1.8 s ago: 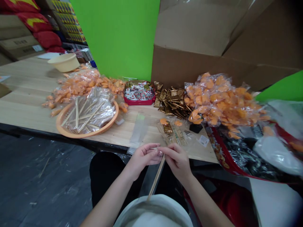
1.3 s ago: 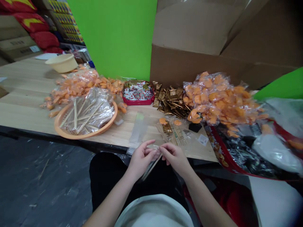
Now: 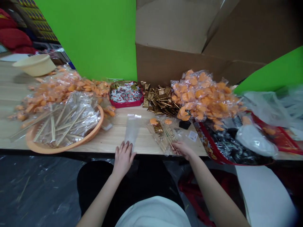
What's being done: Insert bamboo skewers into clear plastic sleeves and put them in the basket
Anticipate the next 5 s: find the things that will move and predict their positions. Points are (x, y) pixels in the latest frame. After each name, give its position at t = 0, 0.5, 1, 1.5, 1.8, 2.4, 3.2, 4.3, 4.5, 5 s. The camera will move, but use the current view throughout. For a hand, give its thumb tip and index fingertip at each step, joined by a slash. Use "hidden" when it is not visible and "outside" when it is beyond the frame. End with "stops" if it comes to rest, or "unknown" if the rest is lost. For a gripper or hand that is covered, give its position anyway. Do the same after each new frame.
pair of bamboo skewers: (170, 140) (160, 177) (144, 166) (158, 157) (147, 147) (158, 132) (159, 134) (139, 172) (139, 172) (145, 162)
clear plastic sleeve: hidden hidden hidden (131, 139) (131, 143) (143, 162) (139, 163) (139, 174) (139, 174) (144, 165)
left hand: (134, 153)/(133, 145) (158, 158)/(158, 152) (143, 148)/(144, 139) (129, 140)/(132, 137) (135, 148)/(138, 145) (137, 142)/(138, 137) (148, 157)/(146, 152) (142, 151)/(144, 150) (144, 154)/(148, 150) (147, 155)/(153, 154)
right hand: (171, 143)/(172, 146) (160, 182)/(161, 194) (146, 172)/(146, 178) (147, 142)/(149, 150) (136, 135)/(139, 139) (153, 134)/(148, 135) (158, 128)/(154, 140) (150, 148)/(149, 148) (147, 154)/(143, 149) (151, 149)/(148, 150)

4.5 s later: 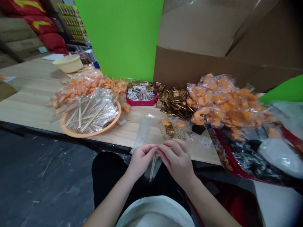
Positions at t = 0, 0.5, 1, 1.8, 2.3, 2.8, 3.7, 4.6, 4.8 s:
pair of bamboo skewers: (153, 165) (159, 158) (159, 165) (165, 167) (161, 176) (167, 172) (166, 172) hidden hidden
clear plastic sleeve: (153, 167) (158, 160) (156, 166) (164, 168) (160, 175) (167, 174) (163, 173) hidden hidden
left hand: (159, 149)/(162, 147) (162, 151)/(167, 151) (155, 145)/(160, 143) (167, 156)/(169, 151) (165, 155)/(163, 145) (167, 153)/(170, 152) (166, 152)/(162, 142) (135, 139)/(138, 134) (144, 148)/(147, 144)
right hand: (162, 150)/(158, 145) (166, 147)/(162, 147) (194, 174)/(195, 176) (168, 155)/(169, 157) (184, 171)/(182, 172) (171, 153)/(169, 149) (171, 149)/(168, 151) (180, 143)/(181, 146) (183, 144)/(182, 148)

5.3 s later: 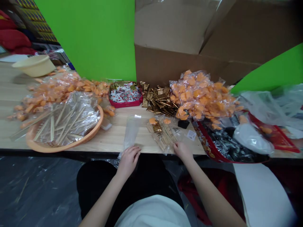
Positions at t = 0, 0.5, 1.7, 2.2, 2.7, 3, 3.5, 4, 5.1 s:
pair of bamboo skewers: (171, 137) (172, 140) (171, 152) (152, 150) (148, 142) (154, 143) (162, 133) (171, 126) (162, 133)
clear plastic sleeve: hidden hidden (129, 141) (134, 140) (133, 139) (138, 140) (129, 153) (138, 159) (142, 164)
left hand: (139, 153)/(142, 150) (144, 155)/(147, 152) (130, 140)/(131, 133) (133, 147)/(137, 144) (132, 131)/(129, 126) (130, 128)/(127, 122) (136, 141)/(135, 137) (146, 151)/(142, 147) (149, 162)/(151, 151)
right hand: (172, 144)/(171, 148) (178, 145)/(176, 149) (174, 164)/(175, 168) (142, 138)/(142, 144) (139, 138)/(139, 141) (144, 137)/(145, 140) (156, 131)/(153, 135) (177, 116)/(169, 128) (160, 124)/(157, 137)

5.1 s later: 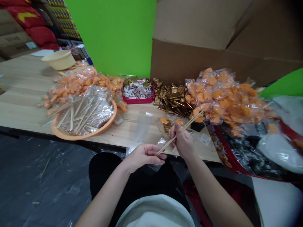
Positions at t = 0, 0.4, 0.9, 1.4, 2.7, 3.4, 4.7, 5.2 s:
pair of bamboo skewers: (178, 134) (185, 131) (175, 133) (148, 164) (153, 161) (165, 159) (157, 162) (159, 173)
clear plastic sleeve: (154, 163) (155, 160) (154, 162) (147, 169) (153, 163) (165, 161) (157, 164) (158, 176)
left hand: (162, 162)/(164, 151) (161, 157)/(162, 146) (163, 156)/(164, 148) (163, 152)/(164, 146) (158, 146)/(160, 145) (165, 153)/(169, 152) (158, 146)/(157, 146) (162, 156)/(159, 153)
right hand: (176, 124)/(172, 138) (186, 119)/(181, 132) (166, 129)/(165, 140) (165, 145)/(160, 131) (167, 145)/(165, 143) (170, 148)/(167, 149) (185, 169)/(182, 168) (167, 157)/(168, 157)

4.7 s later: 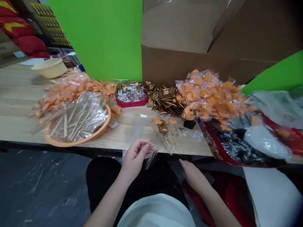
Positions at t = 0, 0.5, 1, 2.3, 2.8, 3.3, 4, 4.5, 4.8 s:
pair of bamboo skewers: (151, 158) (152, 168) (156, 179) hidden (43, 130) stops
clear plastic sleeve: (150, 160) (152, 171) (157, 179) hidden (43, 130) stops
pair of bamboo skewers: hidden hidden hidden hidden (173, 133) (167, 140) (156, 154) (163, 140) (148, 127)
left hand: (150, 144)/(150, 144) (154, 152)/(152, 150) (152, 148)/(153, 145) unknown
right hand: (179, 165)/(176, 164) (159, 153)/(161, 153) (162, 152)/(157, 154) (190, 172)/(191, 173) (174, 140)/(174, 140) unknown

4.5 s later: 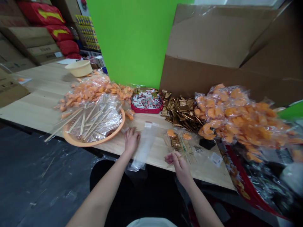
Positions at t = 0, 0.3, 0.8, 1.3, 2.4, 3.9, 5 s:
pair of bamboo skewers: (177, 160) (161, 140) (161, 140) (203, 143) (154, 149) (163, 186) (168, 188)
clear plastic sleeve: (141, 144) (145, 145) (142, 160) (152, 172) (143, 175) (163, 188) (167, 189)
left hand: (140, 136)/(140, 135) (144, 139)/(142, 138) (140, 143)/(137, 139) (162, 166)/(159, 155) (147, 166)/(145, 165) (165, 176)/(171, 173) (165, 165)/(170, 169)
right hand: (173, 154)/(168, 157) (154, 144)/(156, 140) (159, 143)/(160, 141) (204, 137)/(192, 146) unknown

